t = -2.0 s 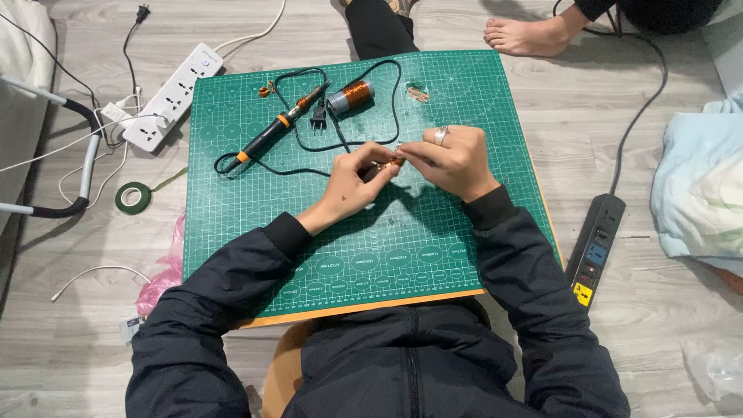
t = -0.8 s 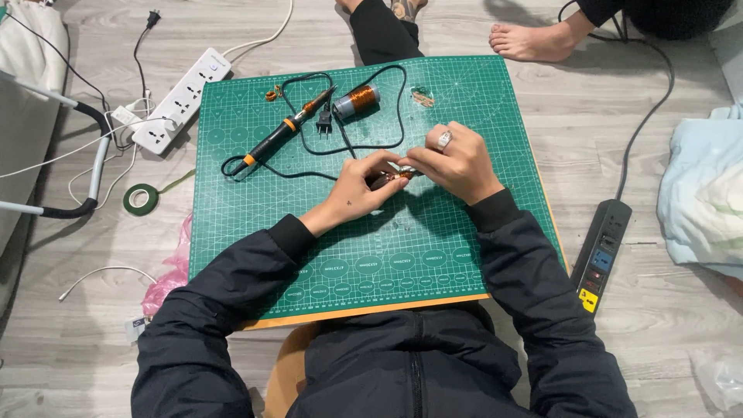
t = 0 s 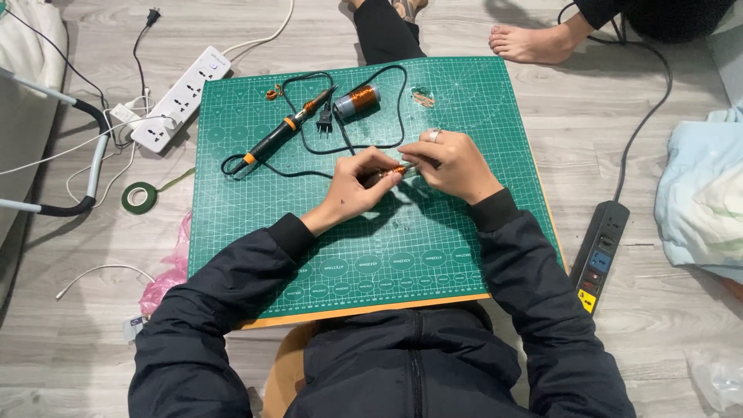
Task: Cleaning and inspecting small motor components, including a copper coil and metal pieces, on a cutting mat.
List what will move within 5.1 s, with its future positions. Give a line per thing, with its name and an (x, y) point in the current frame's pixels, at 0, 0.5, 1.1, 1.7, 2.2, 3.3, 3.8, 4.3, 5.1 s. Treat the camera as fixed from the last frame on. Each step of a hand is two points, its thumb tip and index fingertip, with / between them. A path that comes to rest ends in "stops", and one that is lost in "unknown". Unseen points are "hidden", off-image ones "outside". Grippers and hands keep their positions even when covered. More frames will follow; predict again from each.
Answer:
left hand: (397, 173)/(398, 164) (403, 178)/(400, 168) (389, 158)/(396, 149) (385, 158)/(389, 146) (404, 187)/(397, 161) (385, 165)/(389, 155) (394, 178)/(399, 173) (408, 193)/(408, 180) (388, 154)/(390, 147)
right hand: (407, 150)/(405, 155) (401, 150)/(418, 150) (400, 151)/(414, 157) (407, 153)/(400, 156) (401, 158)/(422, 156) (405, 155)/(401, 158) (400, 164)/(420, 165) (405, 172)/(422, 169) (405, 167)/(403, 168)

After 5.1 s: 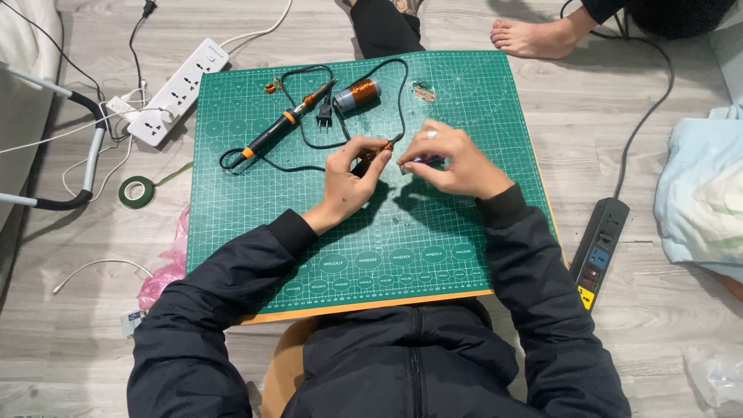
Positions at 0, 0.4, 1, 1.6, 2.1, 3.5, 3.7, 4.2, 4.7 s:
left hand: (389, 149)/(391, 142) (395, 164)/(389, 151) (393, 154)/(384, 144) (394, 157)/(393, 149) (391, 152)/(396, 145) (390, 155)/(395, 139) (388, 152)/(391, 138) (378, 143)/(379, 138) (393, 160)/(394, 155)
right hand: (406, 162)/(404, 164) (400, 156)/(405, 158) (398, 156)/(398, 158) (398, 162)/(401, 164) (399, 159)/(399, 163) (390, 155)/(389, 175) (385, 159)/(386, 176) (399, 148)/(399, 159) (398, 156)/(401, 153)

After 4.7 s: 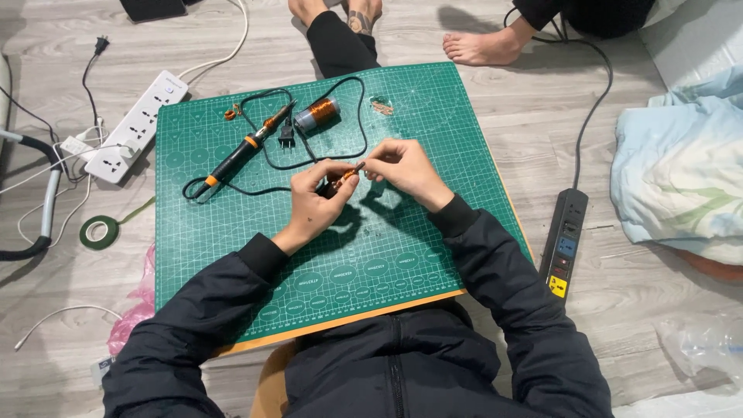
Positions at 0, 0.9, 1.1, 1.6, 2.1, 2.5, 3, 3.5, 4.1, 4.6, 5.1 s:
copper-wound motor armature: (330, 187) (336, 187) (336, 191) (343, 196) (340, 191) (328, 180) stops
left hand: (356, 174)/(356, 169) (362, 179)/(357, 173) (363, 184)/(360, 177) (371, 195)/(367, 187) (366, 183)/(362, 176) (348, 165)/(345, 162) (351, 172)/(346, 168) (350, 166)/(348, 163) (343, 160)/(349, 160) (349, 167)/(348, 165) (349, 171)/(351, 167)
right hand: (363, 169)/(365, 167) (364, 163)/(366, 163) (363, 162)/(365, 162) (365, 176)/(370, 176) (364, 174)/(371, 173) (360, 172)/(363, 173) (357, 178)/(357, 180) (354, 186)/(357, 188) (351, 178)/(346, 180) (358, 170)/(357, 171) (359, 169)/(357, 167)

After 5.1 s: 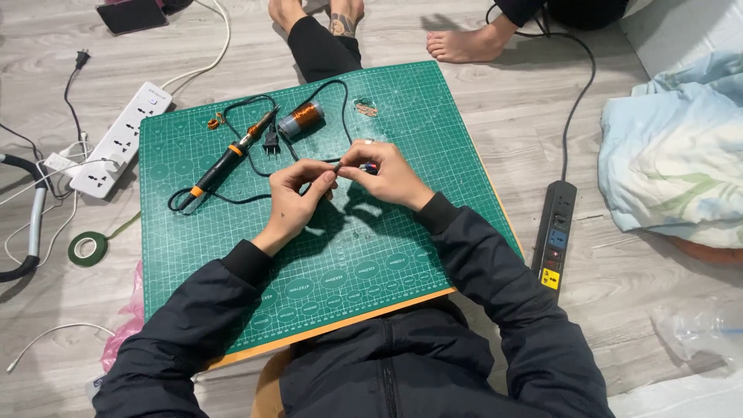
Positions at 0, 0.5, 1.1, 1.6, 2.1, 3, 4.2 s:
copper-wound motor armature: (313, 185) (309, 184) (284, 172) (271, 165) (283, 169) (273, 169) (263, 166)
left hand: (332, 174)/(335, 169) (291, 142)/(306, 147) (245, 136)/(263, 138) (222, 140)/(240, 135) (236, 142)/(254, 136) (225, 142)/(244, 137) (215, 145)/(234, 140)
right hand: (342, 171)/(340, 169) (340, 163)/(341, 175) (320, 216)/(319, 213) (323, 192)/(327, 188) (343, 154)/(346, 155) (325, 200)/(325, 193) (377, 150)/(369, 94)

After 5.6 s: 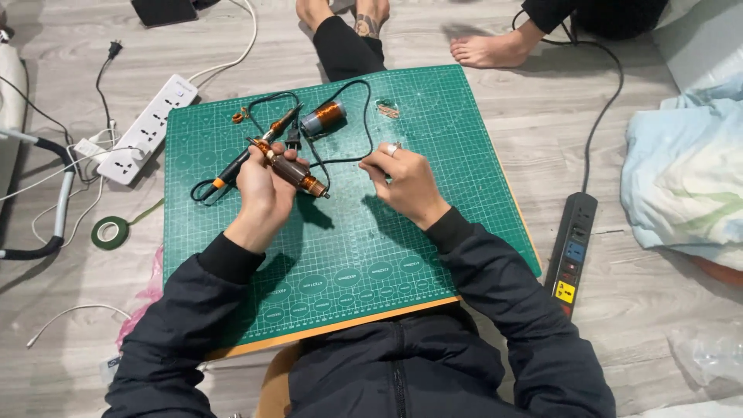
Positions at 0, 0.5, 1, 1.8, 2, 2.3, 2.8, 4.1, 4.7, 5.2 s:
copper-wound motor armature: (290, 171) (296, 171) (285, 168) (267, 162) (262, 159) (259, 157) (252, 158) (287, 168) (255, 155) (245, 165)
left hand: (247, 149)/(267, 143) (254, 153)/(275, 146) (236, 149)/(254, 144) (223, 142)/(244, 136) (217, 143)/(236, 135) (212, 144)/(231, 135) (208, 141)/(228, 131) (247, 146)/(266, 140) (204, 131)/(223, 122) (222, 118)/(241, 128)
right hand: (365, 160)/(365, 169) (338, 195)/(328, 168) (358, 172)/(347, 166) (368, 172)/(353, 190) (350, 196)/(349, 206) (327, 225)/(332, 236) (405, 138)/(408, 156) (378, 152)/(374, 153) (407, 146)/(389, 142) (454, 134)/(467, 141)

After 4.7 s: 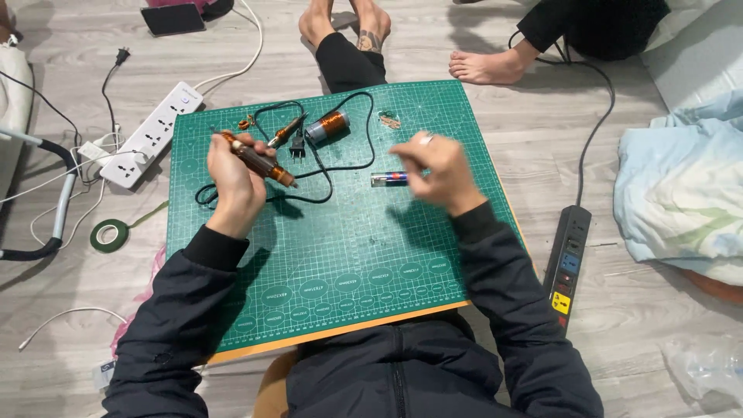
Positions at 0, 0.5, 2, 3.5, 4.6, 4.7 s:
copper-wound motor armature: (257, 161) (248, 170) (339, 195) (354, 208) (354, 212) (355, 216)
left hand: (208, 137)/(227, 129) (227, 124)/(245, 134) (350, 188)/(352, 175) (374, 205)/(370, 197) (374, 209)/(374, 202) (376, 212)/(376, 206)
right hand: (405, 154)/(388, 150) (450, 144)/(463, 151) (360, 182)/(356, 177) (372, 180)/(377, 182) (378, 179)/(385, 181) (375, 185)/(385, 184)

